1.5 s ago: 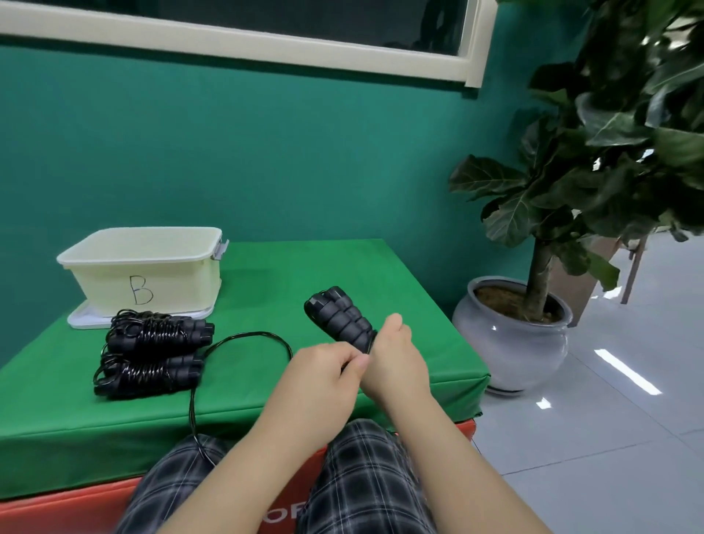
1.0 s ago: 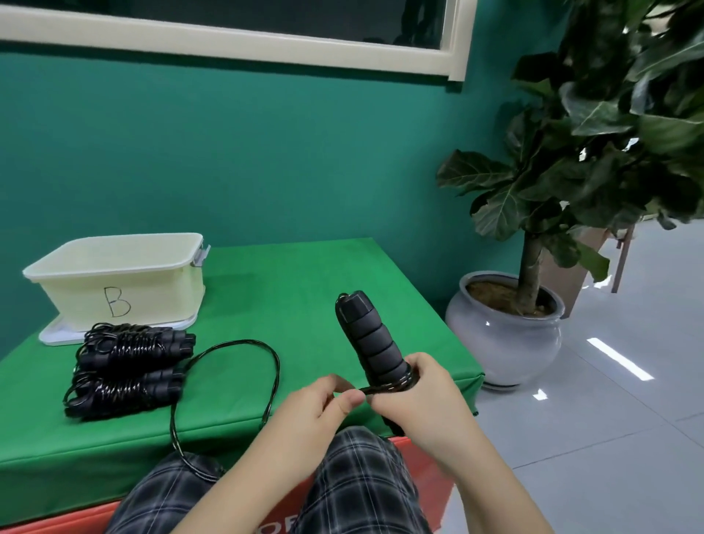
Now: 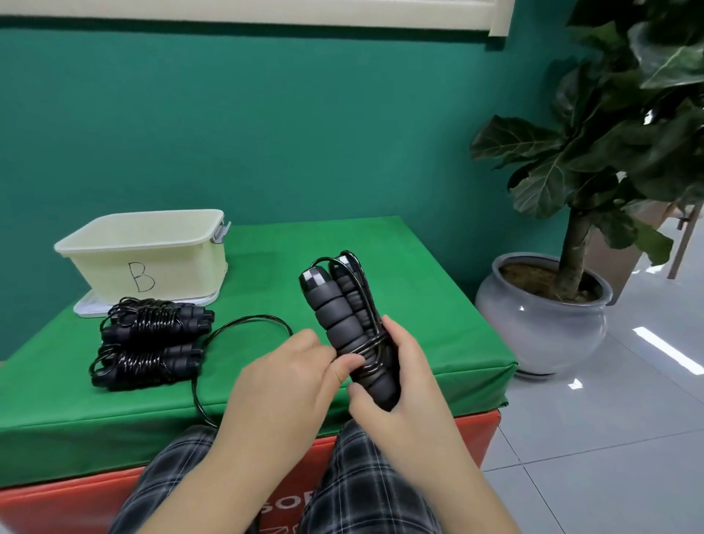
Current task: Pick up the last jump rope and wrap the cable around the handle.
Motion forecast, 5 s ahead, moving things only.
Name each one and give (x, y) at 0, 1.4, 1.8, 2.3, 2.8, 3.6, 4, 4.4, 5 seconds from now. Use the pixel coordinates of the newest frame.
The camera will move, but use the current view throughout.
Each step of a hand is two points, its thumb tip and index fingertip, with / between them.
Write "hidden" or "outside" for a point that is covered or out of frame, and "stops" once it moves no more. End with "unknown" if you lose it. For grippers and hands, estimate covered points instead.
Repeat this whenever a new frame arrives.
black jump rope with foam handles: (355, 331) (361, 348) (367, 335) (376, 327) (357, 338) (364, 341) (369, 334) (391, 331) (368, 341)
left hand: (355, 353)/(334, 385) (347, 348)/(352, 383) (353, 343)/(358, 353) (347, 354)/(370, 332) (344, 345)/(360, 353) (346, 354)/(360, 350) (353, 351)/(361, 339) (359, 358)/(370, 355) (348, 346)/(343, 386)
right hand: (344, 384)/(366, 315) (379, 348)/(376, 312) (381, 357)/(374, 305) (369, 359)/(395, 308) (380, 361)/(379, 318) (380, 349)/(373, 309) (349, 383)/(384, 299) (378, 360)/(395, 307) (386, 337)/(387, 310)

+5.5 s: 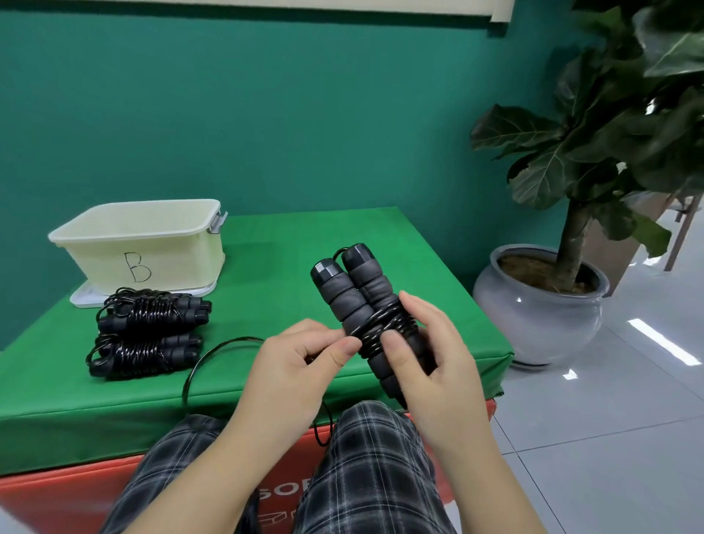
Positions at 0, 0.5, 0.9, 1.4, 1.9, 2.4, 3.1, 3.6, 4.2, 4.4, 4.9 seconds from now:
black jump rope with foam handles: (376, 325) (391, 320) (387, 316) (361, 333) (368, 338) (382, 330) (376, 332) (369, 335) (372, 332) (383, 328) (365, 342)
left hand: (356, 338)/(360, 358) (366, 345)/(384, 330) (347, 337)/(352, 348) (338, 330)/(329, 373) (351, 342)/(361, 361) (356, 338)/(373, 330) (344, 334)/(359, 334) (348, 340)/(356, 346) (352, 345)/(366, 336) (352, 340)/(371, 332) (345, 340)/(347, 356)
right hand: (387, 335)/(390, 295) (378, 350)/(396, 293) (381, 344)/(393, 293) (376, 335)/(371, 296) (386, 327)/(386, 299) (353, 354)/(385, 302) (376, 338)/(382, 306) (395, 326)/(380, 303) (347, 362)/(381, 297) (363, 349)/(392, 297) (365, 358)/(377, 307)

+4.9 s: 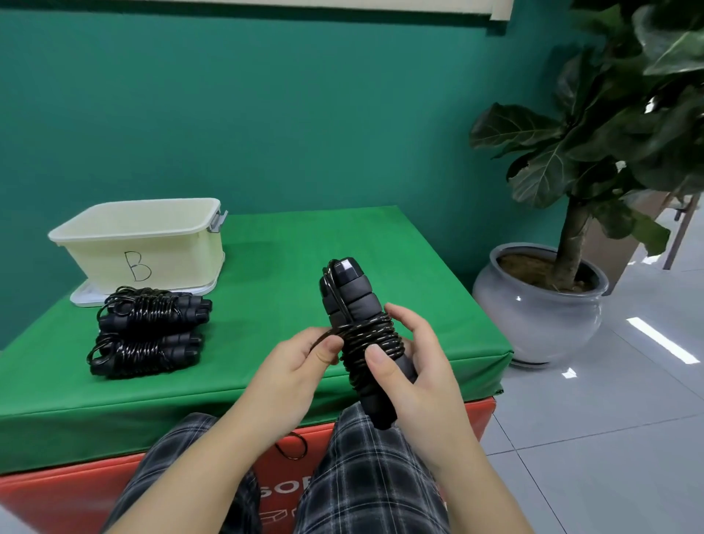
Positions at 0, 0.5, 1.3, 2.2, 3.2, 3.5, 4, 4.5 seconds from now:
black jump rope with foam handles: (366, 340) (364, 337) (380, 330) (368, 346) (384, 335) (367, 347) (364, 347) (373, 337)
left hand: (346, 338)/(348, 354) (340, 333)/(328, 368) (343, 337)/(348, 342) (338, 334)/(356, 349) (345, 342)/(344, 336) (349, 339)/(365, 320) (345, 327)/(348, 355) (354, 344)/(357, 340)
right hand: (366, 356)/(377, 305) (390, 328)/(374, 295) (369, 348)/(381, 291) (393, 332)/(375, 305) (373, 341)/(389, 304) (382, 334)/(373, 314) (390, 328)/(374, 305) (351, 365)/(378, 297)

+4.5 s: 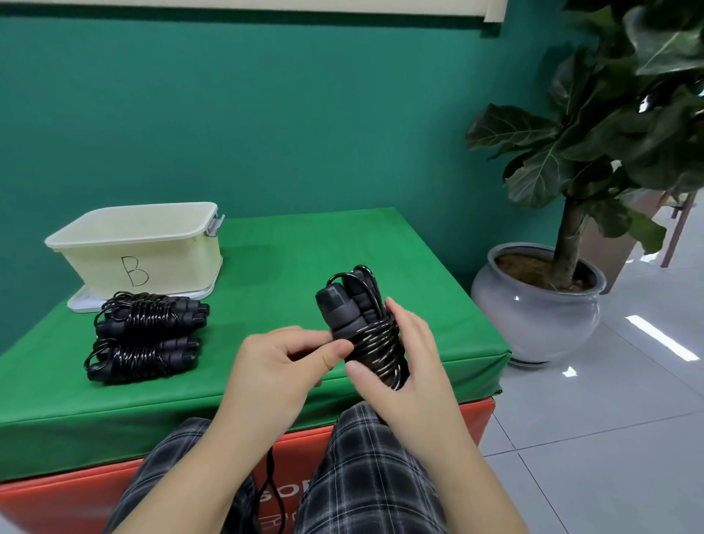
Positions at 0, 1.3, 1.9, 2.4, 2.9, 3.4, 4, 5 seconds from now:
black jump rope with foam handles: (368, 339) (362, 359) (370, 335) (375, 334) (359, 356) (362, 353) (374, 348) (362, 359)
left hand: (349, 347)/(353, 342) (337, 338)/(319, 366) (349, 337)/(344, 364) (337, 327)/(341, 304) (331, 343)/(349, 324) (330, 346)/(335, 335) (345, 359)/(358, 346) (330, 331)/(333, 351)
right hand: (347, 368)/(374, 299) (384, 336)/(387, 311) (339, 372)/(376, 294) (359, 351)/(381, 307) (357, 358)/(348, 325) (388, 333)/(373, 302) (342, 377)/(389, 302) (381, 342)/(375, 305)

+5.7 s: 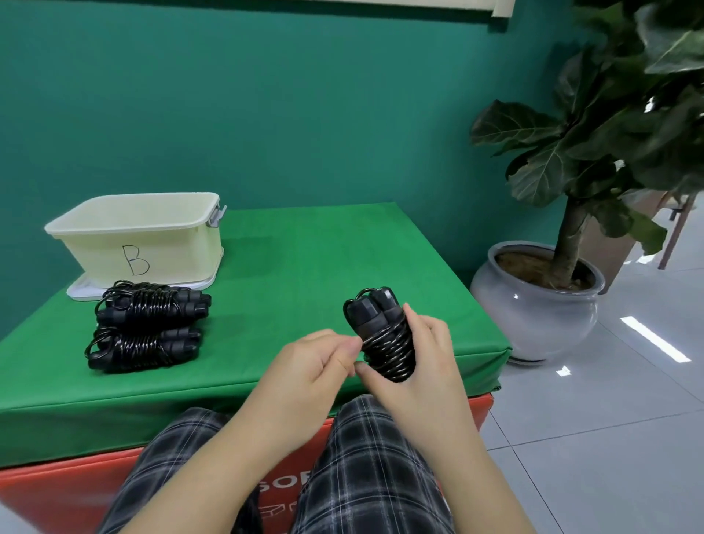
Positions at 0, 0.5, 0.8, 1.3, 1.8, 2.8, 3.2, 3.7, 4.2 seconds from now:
black jump rope with foam handles: (385, 344) (343, 384) (310, 386) (275, 357) (266, 348) (273, 346) stops
left hand: (363, 335)/(352, 381) (332, 337)/(321, 318) (316, 325)/(315, 316) (289, 308)/(254, 313) (233, 298)/(262, 310) (281, 317)/(273, 309) (280, 317)/(275, 320) (266, 318)/(266, 316) (268, 315)/(268, 314)
right hand: (352, 369)/(389, 303) (332, 379)/(330, 340) (313, 362)/(306, 335) (281, 334)/(282, 313) (270, 327)/(276, 311) (284, 321)/(282, 299) (277, 319)/(277, 304) (277, 321)/(271, 313) (264, 317)/(262, 326)

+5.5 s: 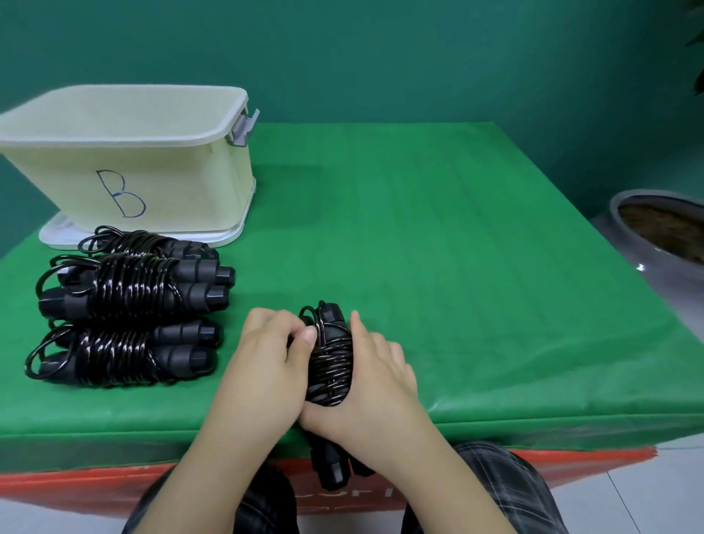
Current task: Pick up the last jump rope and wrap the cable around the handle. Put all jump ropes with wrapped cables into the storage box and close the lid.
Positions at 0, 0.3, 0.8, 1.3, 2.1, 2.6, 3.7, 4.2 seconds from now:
black jump rope with foam handles: (331, 385) (327, 387) (330, 394) (320, 319) (224, 247) (218, 243) (245, 258) (319, 228)
white storage box marked B, with lid: (134, 165) (134, 165) (134, 165) (134, 165) (134, 165) (139, 156) (483, 174) (602, 222)
left hand: (309, 322)/(308, 339) (316, 328)/(301, 353) (326, 366)/(312, 362) (271, 274)/(237, 293) (160, 217)/(143, 241) (158, 218)/(135, 242) (201, 216)/(190, 237) (300, 179)/(276, 191)
right hand: (287, 400)/(342, 304) (282, 405)/(342, 358) (313, 385)/(351, 363) (274, 363)/(330, 294) (249, 163)/(258, 143) (211, 140)/(134, 131) (462, 199)/(427, 151) (552, 250)/(560, 233)

